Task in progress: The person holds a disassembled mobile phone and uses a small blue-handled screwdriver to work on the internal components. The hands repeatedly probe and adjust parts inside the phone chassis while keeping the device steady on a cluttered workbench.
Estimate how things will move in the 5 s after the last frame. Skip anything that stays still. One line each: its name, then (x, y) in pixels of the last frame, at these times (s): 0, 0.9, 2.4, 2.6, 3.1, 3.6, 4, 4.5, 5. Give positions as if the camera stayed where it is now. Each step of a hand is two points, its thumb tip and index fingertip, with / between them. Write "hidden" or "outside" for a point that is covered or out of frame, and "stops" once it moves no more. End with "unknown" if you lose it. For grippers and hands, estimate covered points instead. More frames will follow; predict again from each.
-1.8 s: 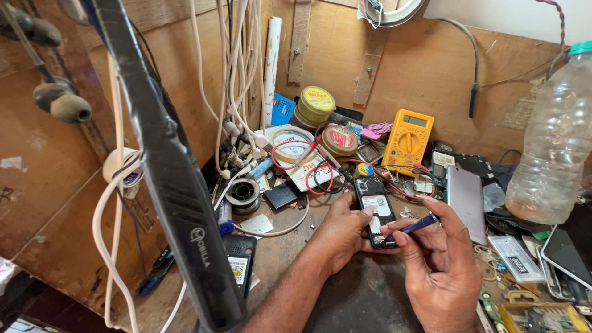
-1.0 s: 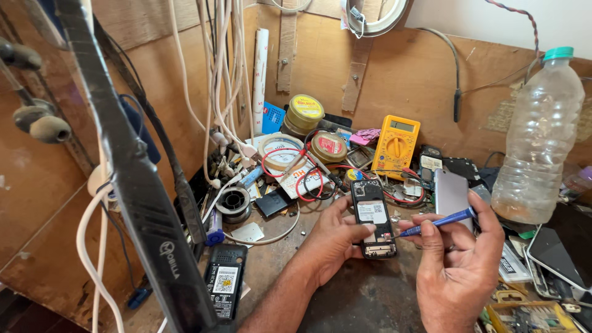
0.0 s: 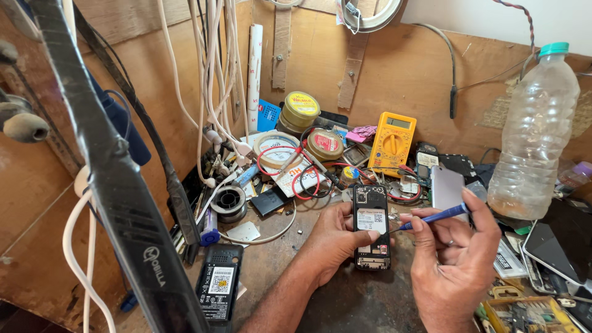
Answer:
disassembled black mobile phone: (372, 227) (370, 229) (370, 230) (368, 230) (369, 229) (369, 230) (369, 228) (375, 224) (389, 227)
small blue-handled screwdriver: (433, 217) (417, 216) (419, 214) (422, 214) (420, 215) (423, 211) (435, 212) (411, 234) (412, 236)
left hand: (378, 237)/(381, 214) (375, 237)/(380, 220) (375, 236)/(376, 219) (373, 236)/(375, 221) (374, 237)/(375, 222) (374, 236)/(376, 221) (374, 236)/(374, 220) (366, 209)/(378, 210) (394, 232)/(383, 198)
right hand: (416, 221)/(468, 193) (397, 224)/(435, 189) (408, 212)/(441, 180) (421, 220)/(448, 186) (416, 207)/(444, 179) (422, 216)/(453, 181) (434, 213)/(482, 181) (394, 231)/(394, 236) (395, 238)/(394, 239)

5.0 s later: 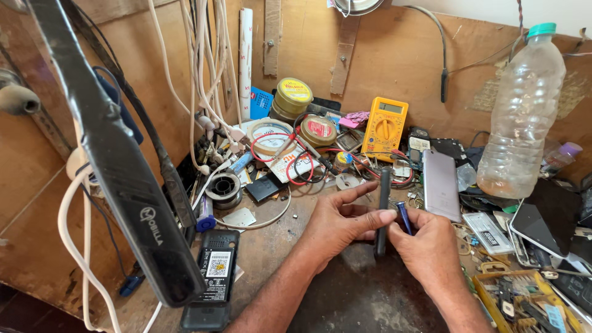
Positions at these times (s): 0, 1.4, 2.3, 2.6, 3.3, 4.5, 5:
disassembled black mobile phone: (383, 211) (351, 195) (347, 196) (347, 196) stops
small blue-handled screwdriver: (405, 219) (420, 204) (406, 207) (405, 208) (399, 205) stops
left hand: (387, 215)/(377, 183) (354, 209)/(350, 184) (349, 207)/(353, 186) (349, 207)/(352, 186) (351, 207)/(352, 186) (351, 209)/(353, 188) (352, 211)/(354, 191)
right hand: (389, 222)/(388, 224) (413, 199)/(409, 187) (404, 208)/(429, 181) (403, 207)/(428, 182) (388, 212)/(412, 173) (390, 210)/(420, 176) (388, 216)/(414, 178)

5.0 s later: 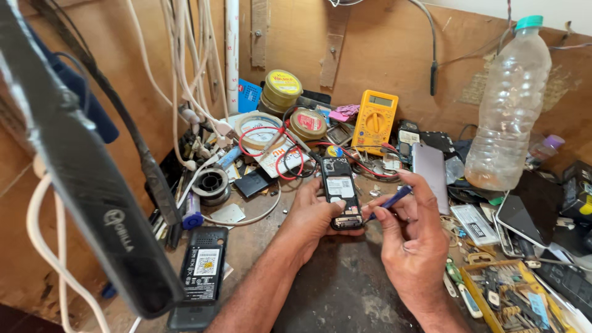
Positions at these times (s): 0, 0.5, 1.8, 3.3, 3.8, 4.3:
small blue-handled screwdriver: (389, 202) (392, 203) (389, 207) (381, 214) (386, 212) (388, 207)
left hand: (343, 205)/(344, 185) (342, 205)/(345, 185) (343, 206)/(344, 187) (335, 164)/(336, 193) (317, 168)/(335, 190) (323, 170)/(345, 189)
right hand: (378, 209)/(404, 172) (373, 213)/(409, 173) (370, 217)/(403, 180) (367, 223)/(392, 185) (366, 222)/(402, 180) (371, 216)/(404, 175)

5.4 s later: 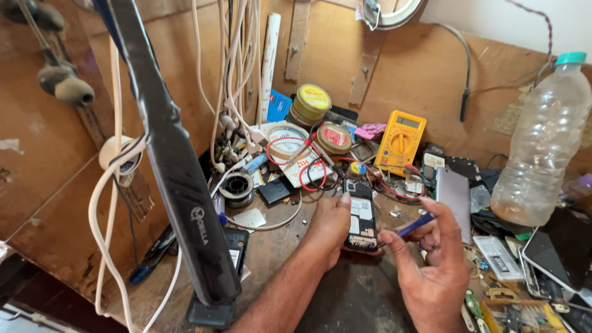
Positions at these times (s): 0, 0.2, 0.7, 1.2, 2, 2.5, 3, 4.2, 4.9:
disassembled black mobile phone: (361, 215) (360, 215) (361, 215) (361, 215) (361, 216) (362, 215) (361, 215) (353, 199) (355, 200)
left hand: (347, 192)/(366, 210) (347, 193)/(365, 210) (346, 195)/(363, 209) (347, 192)/(364, 210) (349, 191)/(368, 209) (348, 190)/(369, 210) (348, 190)/(366, 208) (356, 205)/(362, 194) (360, 206)/(359, 194)
right hand: (388, 236)/(426, 200) (392, 237)/(425, 199) (388, 237)/(420, 200) (396, 235)/(428, 196) (411, 229)/(436, 195) (406, 224)/(433, 196) (415, 225)/(443, 190) (398, 231)/(393, 229) (382, 232)/(385, 237)

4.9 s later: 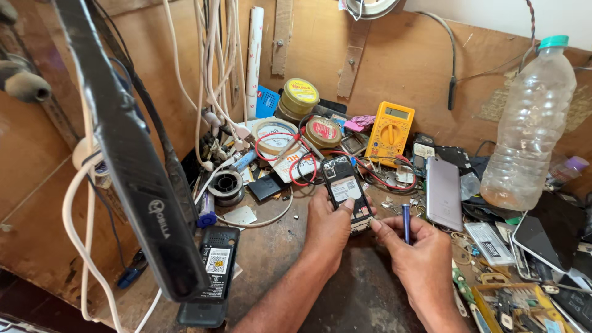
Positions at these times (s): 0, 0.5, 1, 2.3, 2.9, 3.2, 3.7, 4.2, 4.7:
small blue-handled screwdriver: (406, 224) (401, 223) (402, 224) (423, 214) (417, 212) (416, 213) (413, 214) (406, 204) (407, 204)
right hand: (375, 224)/(378, 229) (375, 225)/(377, 231) (378, 226)/(379, 232) (416, 212)/(454, 190) (408, 213)/(440, 189) (407, 212)/(440, 189) (405, 211)/(438, 188) (397, 213)/(429, 174) (394, 205)/(426, 171)

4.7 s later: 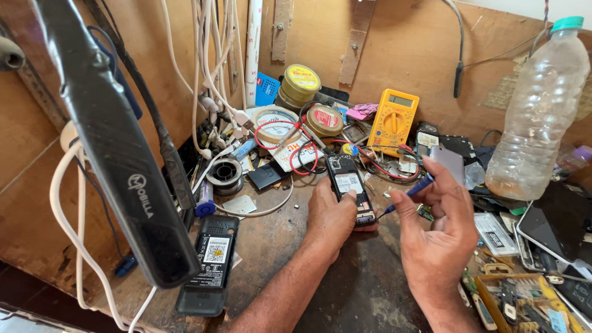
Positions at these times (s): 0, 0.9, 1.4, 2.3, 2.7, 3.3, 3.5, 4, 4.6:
disassembled black mobile phone: (350, 189) (350, 188) (347, 178) (351, 179) (349, 177) (358, 183) (362, 186) stops
small blue-handled screwdriver: (410, 193) (430, 195) (415, 210) (407, 212) (407, 214) (438, 202) (437, 200) (403, 205) (390, 206)
left hand: (352, 189)/(351, 183) (354, 187)/(354, 179) (354, 182)/(358, 171) (356, 186)/(356, 174) (351, 185)/(344, 180) (336, 173)/(358, 169) (350, 176)/(362, 174) (353, 175)/(365, 176) (355, 180)/(365, 176)
right hand: (397, 195)/(430, 160) (419, 201)/(461, 165) (392, 211)/(390, 210) (381, 213)/(385, 220) (382, 216)/(384, 222) (437, 192)/(433, 185) (436, 196)/(445, 190) (399, 207)/(427, 179) (376, 210)/(403, 180)

